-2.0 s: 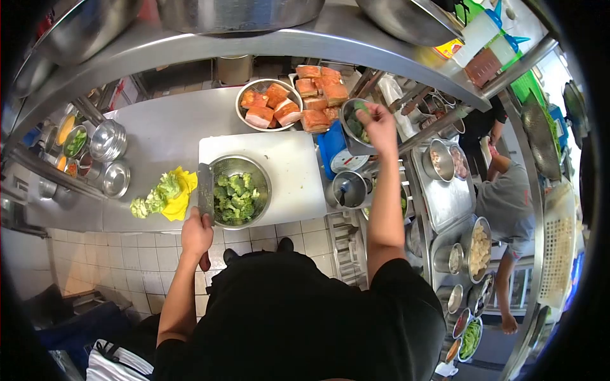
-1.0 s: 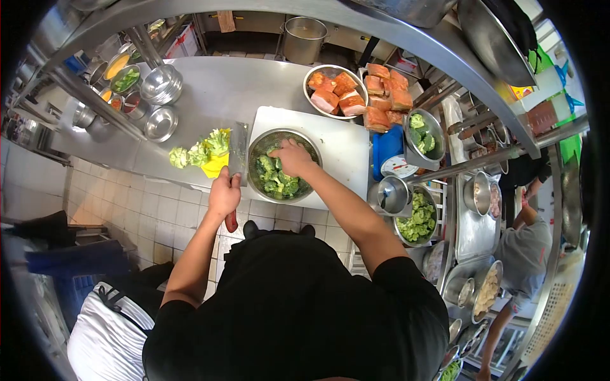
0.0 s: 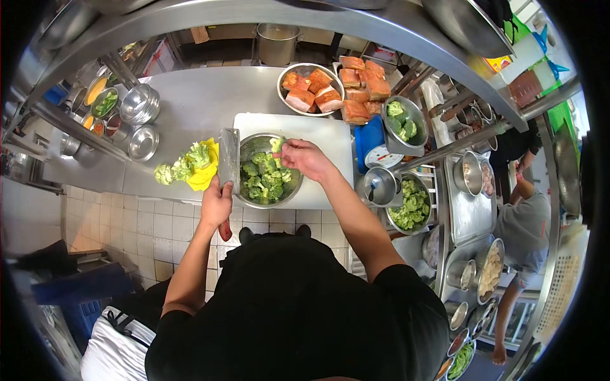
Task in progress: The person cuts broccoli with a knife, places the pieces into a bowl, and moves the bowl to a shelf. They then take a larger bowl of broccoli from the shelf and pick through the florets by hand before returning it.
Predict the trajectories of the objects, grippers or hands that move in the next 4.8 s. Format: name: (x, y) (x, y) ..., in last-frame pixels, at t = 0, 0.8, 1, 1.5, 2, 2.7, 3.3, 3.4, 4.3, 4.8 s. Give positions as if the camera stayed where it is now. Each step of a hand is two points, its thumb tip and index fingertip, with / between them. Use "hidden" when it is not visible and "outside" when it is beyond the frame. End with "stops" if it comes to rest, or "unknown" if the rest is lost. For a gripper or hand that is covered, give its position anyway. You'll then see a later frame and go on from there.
cleaver with red handle: (228, 170) (218, 173) (219, 173) (247, 174) (251, 178) (253, 165) (255, 164) (256, 159) (214, 163) (222, 166)
broccoli floret: hidden (272, 182) (267, 175) (266, 161) (270, 154) (262, 157) (264, 159) (263, 161) hidden hidden
left hand: (228, 183)/(224, 181) (220, 186)/(217, 188) (221, 185)/(218, 186) (246, 191)/(238, 191) (249, 193)/(241, 193) (249, 181)/(241, 181) (253, 185)/(245, 185) (255, 179)/(248, 178) (217, 175)/(212, 178) (224, 178)/(218, 181)
right hand: (284, 145)/(279, 148) (275, 190)/(276, 181) (270, 170)/(271, 174) (271, 158)/(268, 155) (270, 155)/(274, 148) (266, 154)/(267, 150) (269, 154)/(265, 155) (268, 155)/(264, 157) (359, 124)/(376, 110) (273, 170)/(268, 159)

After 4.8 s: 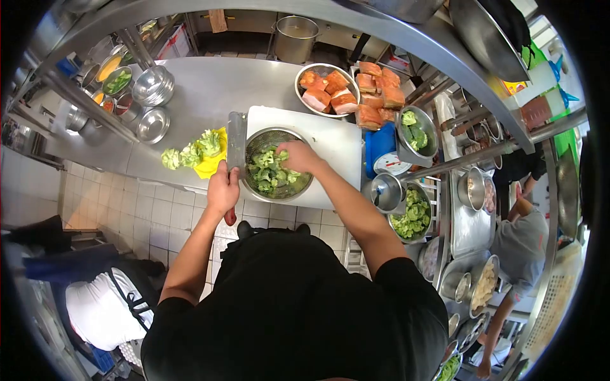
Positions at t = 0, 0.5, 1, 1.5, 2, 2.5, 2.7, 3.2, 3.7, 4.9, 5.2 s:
cleaver with red handle: (235, 156) (230, 157) (233, 158) (230, 154) (228, 155) (237, 152) (237, 152) (231, 150) (224, 156) (255, 160) (240, 158)
broccoli floret: hidden hidden hidden (296, 160) (304, 147) (431, 133) (420, 136) stops
left hand: (236, 168)/(230, 171) (230, 170)/(224, 174) (232, 171)/(228, 170) (232, 167)/(230, 167) (229, 170)/(226, 168) (237, 168)/(237, 167) (237, 168)/(238, 167) (232, 165)/(230, 167) (226, 169)/(224, 168) (255, 174)/(249, 176) (239, 171)/(236, 171)
right hand: (284, 166)/(280, 154) (282, 154)/(280, 142) (284, 167)/(283, 161) (293, 164)/(290, 153) (313, 152)/(310, 148) (438, 140)/(440, 135) (447, 157)/(455, 144) (316, 171)/(326, 141) (279, 169)/(274, 143) (286, 147)/(285, 139) (300, 153)/(312, 136)

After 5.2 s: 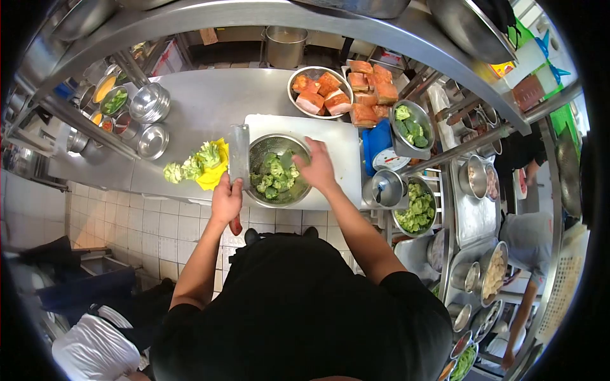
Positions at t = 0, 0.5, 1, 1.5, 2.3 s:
cleaver with red handle: (238, 167) (229, 168) (267, 168) (335, 203) (333, 180)
left hand: (239, 180)/(235, 180) (230, 182)/(230, 181) (262, 179)/(263, 176) (332, 214)/(332, 211) (332, 187)/(330, 188)
right hand: (296, 158)/(307, 139) (294, 189)/(297, 191) (351, 239)/(347, 237) (405, 247)/(411, 247) (413, 231)/(409, 232)

